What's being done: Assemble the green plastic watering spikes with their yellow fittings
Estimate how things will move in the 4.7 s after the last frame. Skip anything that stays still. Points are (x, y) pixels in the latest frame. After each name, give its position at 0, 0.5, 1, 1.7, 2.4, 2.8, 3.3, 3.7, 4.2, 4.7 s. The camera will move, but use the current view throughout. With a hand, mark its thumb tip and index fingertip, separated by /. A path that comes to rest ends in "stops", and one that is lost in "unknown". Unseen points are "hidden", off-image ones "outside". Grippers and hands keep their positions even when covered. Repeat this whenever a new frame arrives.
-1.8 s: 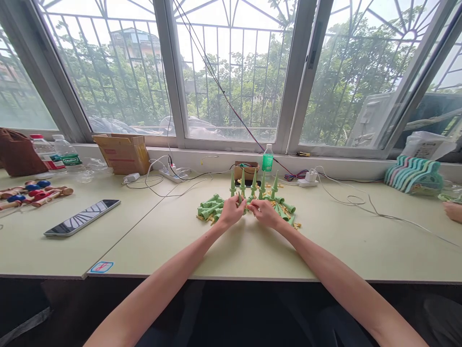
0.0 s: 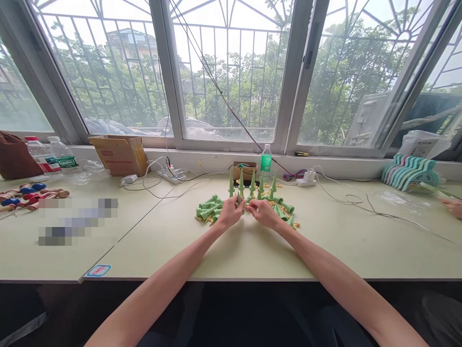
green plastic watering spike: (240, 202) (241, 203) (241, 202) (244, 205) (247, 206) (248, 205) (254, 204) (253, 205) (253, 208) (251, 209)
left hand: (246, 201)/(244, 207) (246, 201)/(244, 207) (246, 202)/(244, 207) (249, 204)/(247, 209) (250, 208)/(246, 206) (251, 209)/(245, 210) (255, 211)/(249, 202) (252, 217)/(252, 206) stops
right hand: (247, 207)/(251, 213) (246, 209)/(250, 212) (247, 208)/(251, 213) (250, 203)/(252, 208) (253, 198)/(256, 207) (252, 196)/(252, 204) (258, 193)/(258, 200) (264, 189)/(263, 193) (262, 190)/(261, 194) (260, 193)/(258, 195)

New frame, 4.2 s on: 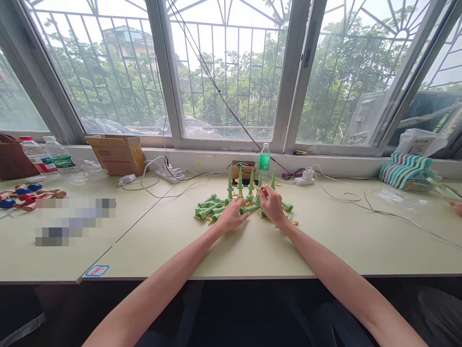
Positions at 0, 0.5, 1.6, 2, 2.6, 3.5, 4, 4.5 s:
small yellow fitting: hidden hidden hidden hidden hidden (255, 196) (252, 197) (252, 205)
left hand: (249, 213)/(247, 207) (248, 216)/(247, 209) (254, 210)/(248, 207) (251, 199)/(246, 201) (243, 192)/(241, 197) (254, 213)/(249, 215) (253, 214)/(246, 218) (252, 212)/(244, 214)
right hand: (260, 189)/(259, 193) (259, 192)/(257, 194) (259, 192)/(258, 197) (257, 195)/(257, 199) (258, 190)/(259, 199) (257, 192)/(255, 195) (254, 194)/(252, 196) (253, 202)/(256, 208)

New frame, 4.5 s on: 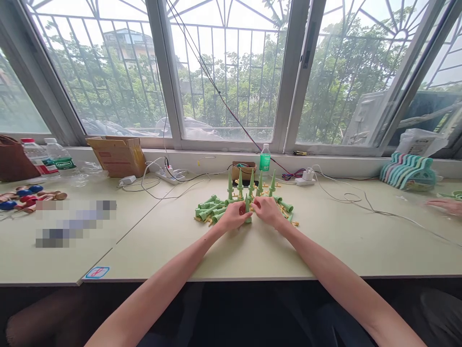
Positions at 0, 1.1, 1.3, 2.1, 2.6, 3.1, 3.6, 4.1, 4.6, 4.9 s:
right hand: (254, 203)/(256, 209) (257, 212)/(254, 215) (256, 212)/(253, 214) (259, 212)/(257, 215) (257, 213)/(256, 214) (258, 214)/(255, 215) (253, 208)/(251, 211) (251, 205)/(251, 207) stops

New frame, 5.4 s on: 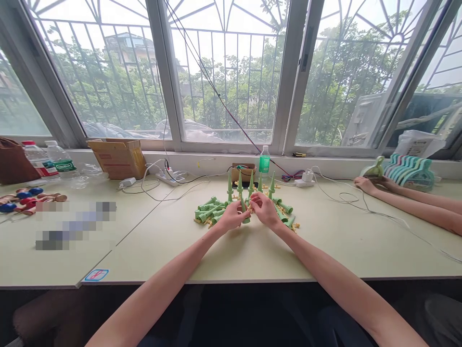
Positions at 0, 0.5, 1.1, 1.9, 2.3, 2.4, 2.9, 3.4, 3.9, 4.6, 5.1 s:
green plastic watering spike: (244, 208) (242, 206) stops
left hand: (254, 211)/(248, 212) (251, 209)/(244, 210) (247, 205)/(242, 207) (246, 202)/(242, 205) (248, 202)/(242, 205) (248, 203)/(243, 205) (247, 201)/(241, 204) (246, 202)/(241, 204) (245, 200)/(241, 203) (246, 204)/(243, 206) (247, 204)/(244, 206)

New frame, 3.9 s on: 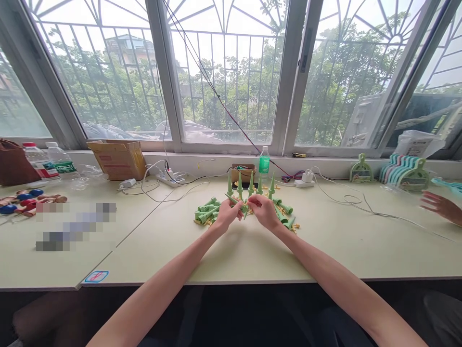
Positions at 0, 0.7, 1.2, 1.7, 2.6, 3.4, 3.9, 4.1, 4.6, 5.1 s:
green plastic watering spike: (236, 204) (238, 204) (239, 205) (238, 204) (240, 205) (240, 205) (241, 205) (244, 204) (246, 204) (250, 210)

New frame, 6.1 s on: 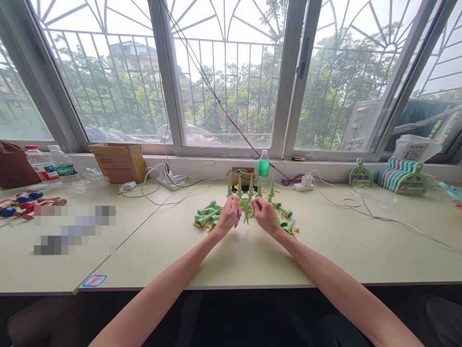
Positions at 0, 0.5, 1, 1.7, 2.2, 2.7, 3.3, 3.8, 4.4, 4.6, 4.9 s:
green plastic watering spike: (246, 210) (244, 206) (247, 210) (244, 209) (243, 207) (244, 204) (243, 206) (246, 207) (250, 219) stops
left hand: (240, 197)/(241, 202) (242, 200)/(244, 206) (247, 203)/(243, 201) (246, 206)/(241, 196) (243, 201)/(240, 197) (241, 199)/(239, 196) (242, 199)/(242, 207) (246, 202)/(245, 206) (249, 209)/(247, 203) (250, 208)/(246, 202) (246, 203)/(244, 202)

